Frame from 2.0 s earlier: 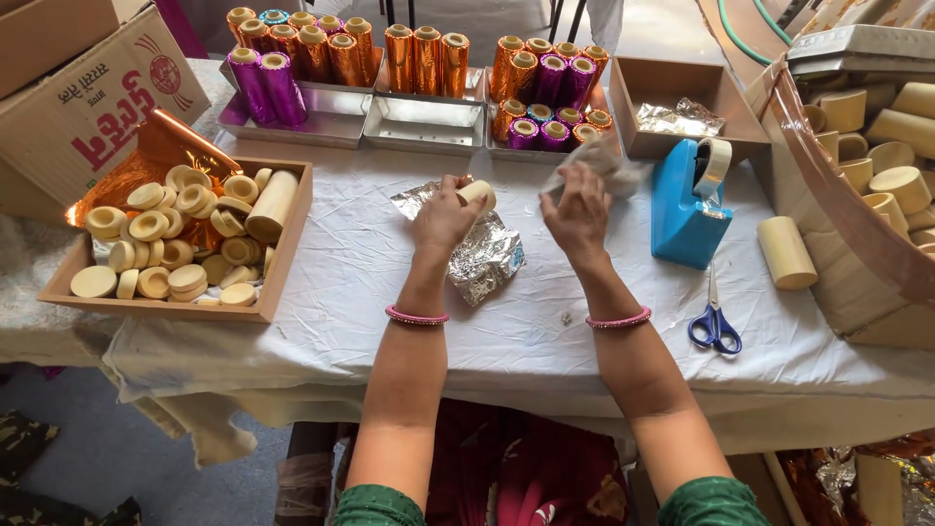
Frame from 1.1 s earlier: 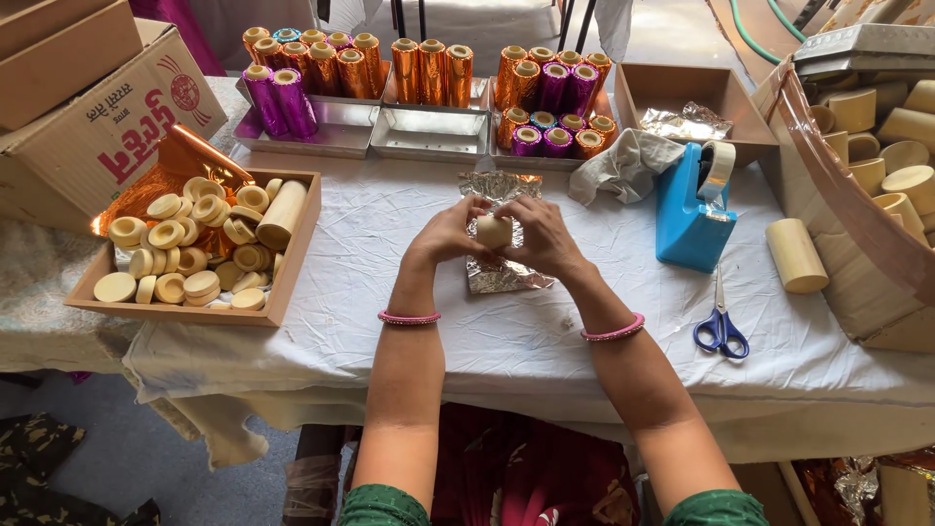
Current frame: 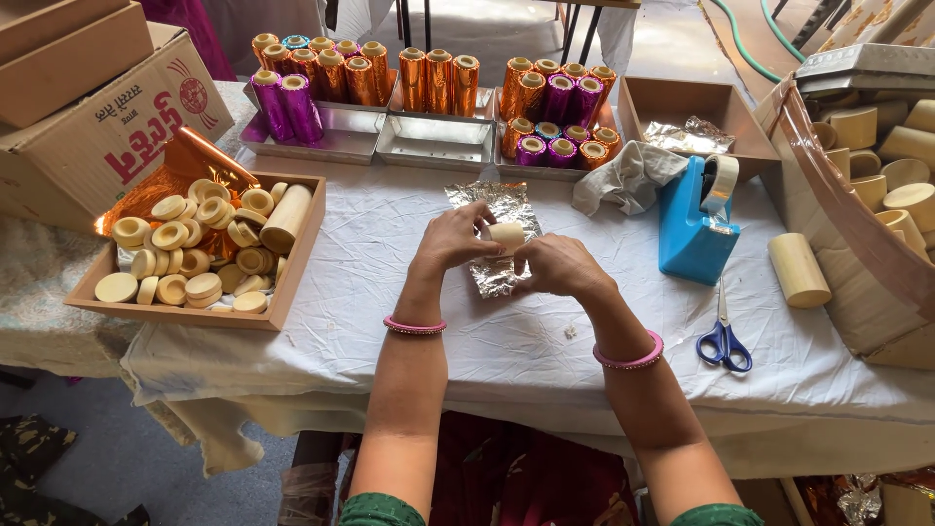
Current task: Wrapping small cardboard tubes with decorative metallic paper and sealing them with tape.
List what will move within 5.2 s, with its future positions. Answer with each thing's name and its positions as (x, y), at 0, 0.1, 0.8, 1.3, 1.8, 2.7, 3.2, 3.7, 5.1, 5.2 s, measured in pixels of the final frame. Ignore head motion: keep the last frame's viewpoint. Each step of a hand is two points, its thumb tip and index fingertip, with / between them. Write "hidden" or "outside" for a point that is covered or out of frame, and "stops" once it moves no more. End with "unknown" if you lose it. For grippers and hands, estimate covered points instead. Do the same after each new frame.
orange and silver metallic paper: (495, 245) (498, 246) (509, 224) (515, 227) (506, 227) (509, 238) (509, 243) (509, 244) (506, 231) (508, 232)
left hand: (501, 253)/(489, 223) (505, 255)/(490, 224) (498, 254)/(501, 222) (506, 228)/(504, 224) (500, 223)/(503, 224) (502, 263)/(505, 225) (508, 259)/(500, 235) (516, 251)/(507, 219) (511, 223)/(490, 219) (510, 224)/(492, 214)
right hand: (518, 290)/(521, 276) (518, 297)/(520, 281) (506, 256)/(511, 209) (518, 227)/(514, 225) (503, 251)/(509, 232) (512, 226)/(509, 226) (514, 238)/(519, 228) (514, 242)/(513, 232) (505, 255)/(509, 210) (506, 251)/(510, 212)

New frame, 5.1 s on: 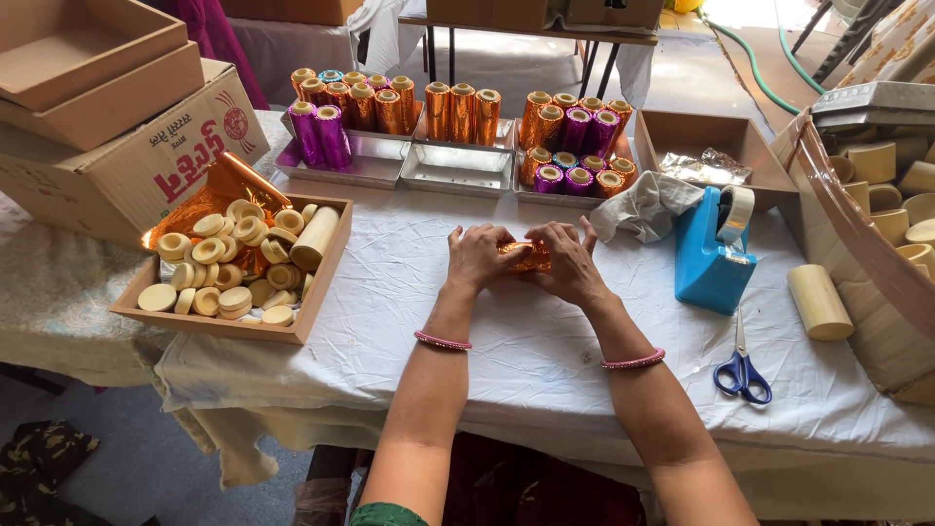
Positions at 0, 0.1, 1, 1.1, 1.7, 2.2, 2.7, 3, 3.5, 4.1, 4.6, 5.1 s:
orange and silver metallic paper: (523, 256) (525, 257) (526, 257) (525, 258) (561, 248) (564, 247) (561, 251) (561, 250) (561, 251) (560, 250) (553, 257) (526, 257)
strip of clear tape: hidden hidden hidden hidden hidden hidden hidden hidden hidden (762, 263) (549, 233) (509, 209)
left hand: (529, 250)/(510, 246) (528, 251)/(511, 241) (525, 259)/(523, 245) (524, 257)/(523, 246) (548, 246)/(547, 238) (550, 246)/(551, 239) (546, 251)/(546, 242) (546, 250)/(546, 242) (545, 250)/(545, 243) (544, 247)/(546, 241) (542, 251)/(546, 230) (519, 241)/(517, 218)
right hand: (523, 281)/(527, 237) (524, 277)/(529, 240) (531, 257)/(530, 251) (530, 256)/(529, 251) (738, 223)/(755, 219) (783, 256)/(775, 260) (770, 240)/(766, 242) (773, 238)/(765, 248) (768, 264)/(768, 264) (755, 273)/(758, 276) (555, 228)/(554, 218) (529, 239)/(539, 201)

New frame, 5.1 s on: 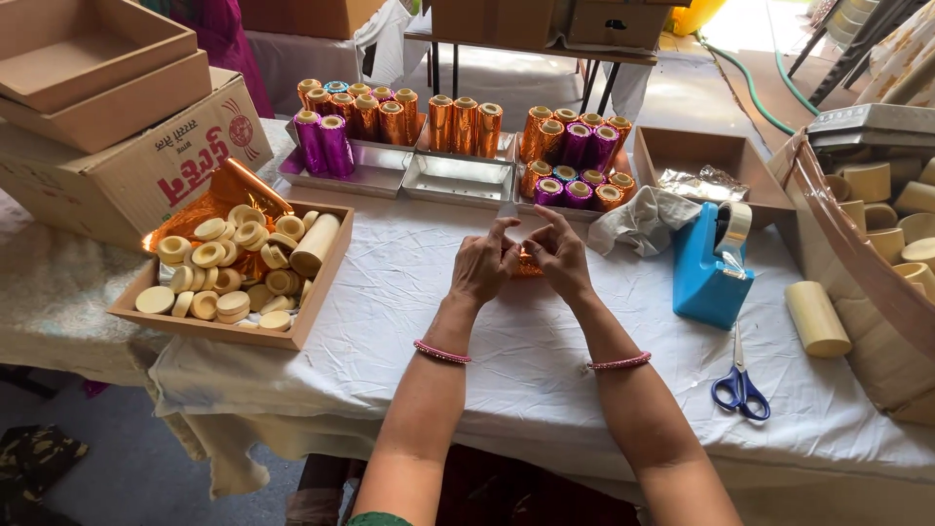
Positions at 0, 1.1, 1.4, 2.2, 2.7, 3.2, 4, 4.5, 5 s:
orange and silver metallic paper: (524, 260) (526, 260) (527, 261) (531, 259) (527, 263) (532, 259) (533, 263) (528, 231) (530, 248)
left hand: (517, 244)/(516, 222) (524, 242)/(521, 239) (522, 241)/(519, 239) (527, 265)/(514, 231) (528, 268)/(516, 235) (526, 268)/(517, 236) (529, 268)/(518, 237) (531, 242)/(477, 208) (535, 263)/(500, 201)
right hand: (527, 243)/(537, 206) (529, 248)/(532, 245) (529, 252)/(534, 256) (532, 265)/(539, 210) (536, 254)/(534, 259) (529, 266)/(537, 228) (536, 276)/(535, 257) (519, 253)/(557, 209) (537, 248)/(551, 218)

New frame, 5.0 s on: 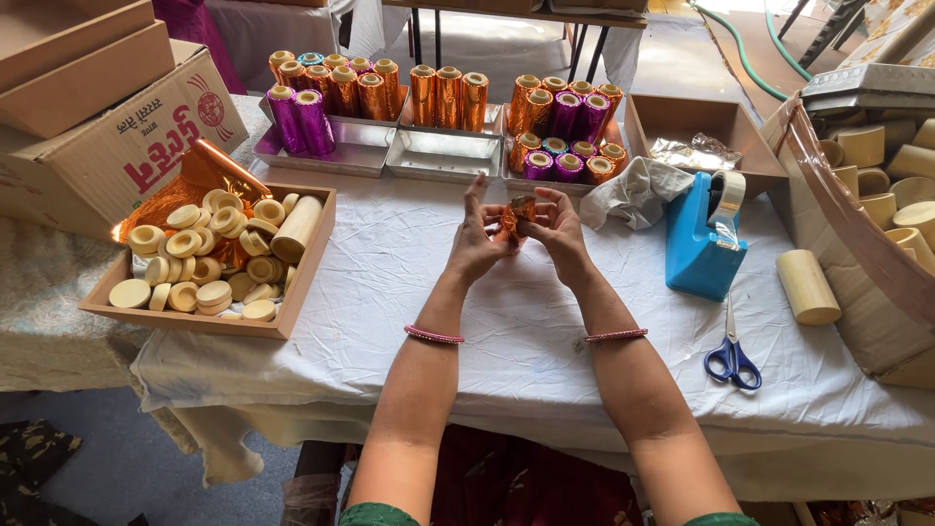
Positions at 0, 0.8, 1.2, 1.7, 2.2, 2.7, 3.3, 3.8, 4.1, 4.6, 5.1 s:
left hand: (519, 237)/(481, 174) (511, 229)/(477, 180) (511, 222)/(480, 188) (511, 229)/(474, 180) (504, 228)/(471, 170) (500, 230)/(463, 173) (518, 245)/(498, 176) (520, 236)/(513, 181) (518, 236)/(521, 187) stops
right hand: (520, 222)/(534, 190) (523, 220)/(530, 194) (523, 219)/(531, 197) (519, 224)/(516, 211) (516, 227)/(512, 220) (511, 253)/(510, 233) (514, 239)/(512, 230) (526, 214)/(532, 193) (530, 203)/(534, 177) (527, 206)/(535, 199) (526, 209)/(533, 189)

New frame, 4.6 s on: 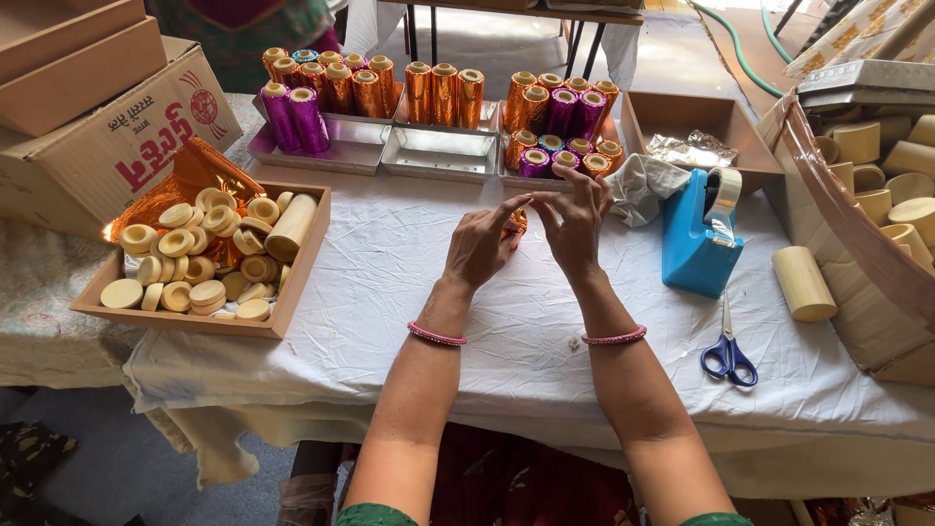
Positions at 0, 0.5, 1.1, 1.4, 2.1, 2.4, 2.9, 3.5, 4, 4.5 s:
left hand: (515, 233)/(524, 191) (515, 232)/(523, 190) (519, 226)/(516, 178) (521, 230)/(518, 179) (515, 227)/(515, 182) (516, 228)/(518, 182) (514, 232)/(513, 179) (525, 226)/(510, 215) (517, 241)/(510, 198) (509, 238)/(499, 187)
right hand: (527, 203)/(534, 196) (526, 206)/(533, 186) (531, 209)/(528, 219) (526, 212)/(526, 222) (514, 225)/(528, 226) (512, 222)/(540, 228) (521, 216)/(535, 219) (526, 241)/(541, 232) (540, 212)/(547, 205) (514, 222)/(526, 192)

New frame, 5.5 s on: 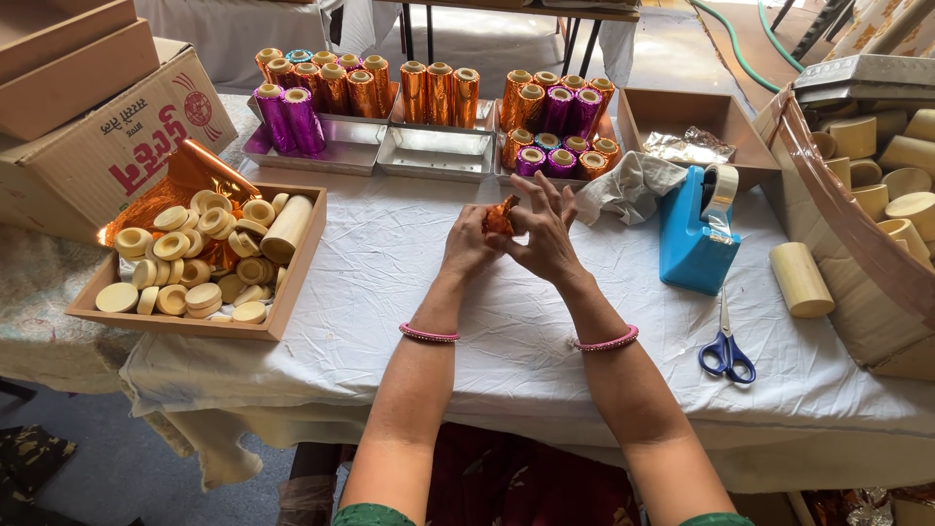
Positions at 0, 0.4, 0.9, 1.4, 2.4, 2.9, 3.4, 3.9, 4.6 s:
left hand: (512, 244)/(497, 209) (514, 238)/(492, 199) (502, 220)/(479, 195) (508, 236)/(490, 191) (518, 230)/(476, 204) (508, 238)/(486, 209) (505, 234)/(480, 209) (509, 240)/(476, 203) (507, 239)/(484, 205)
right hand: (487, 242)/(504, 231) (504, 243)/(512, 227) (505, 221)/(510, 211) (518, 210)/(532, 203) (510, 223)/(525, 220) (496, 241)/(494, 228) (492, 241)/(496, 236) (495, 244)/(498, 235) (500, 244)/(508, 226)

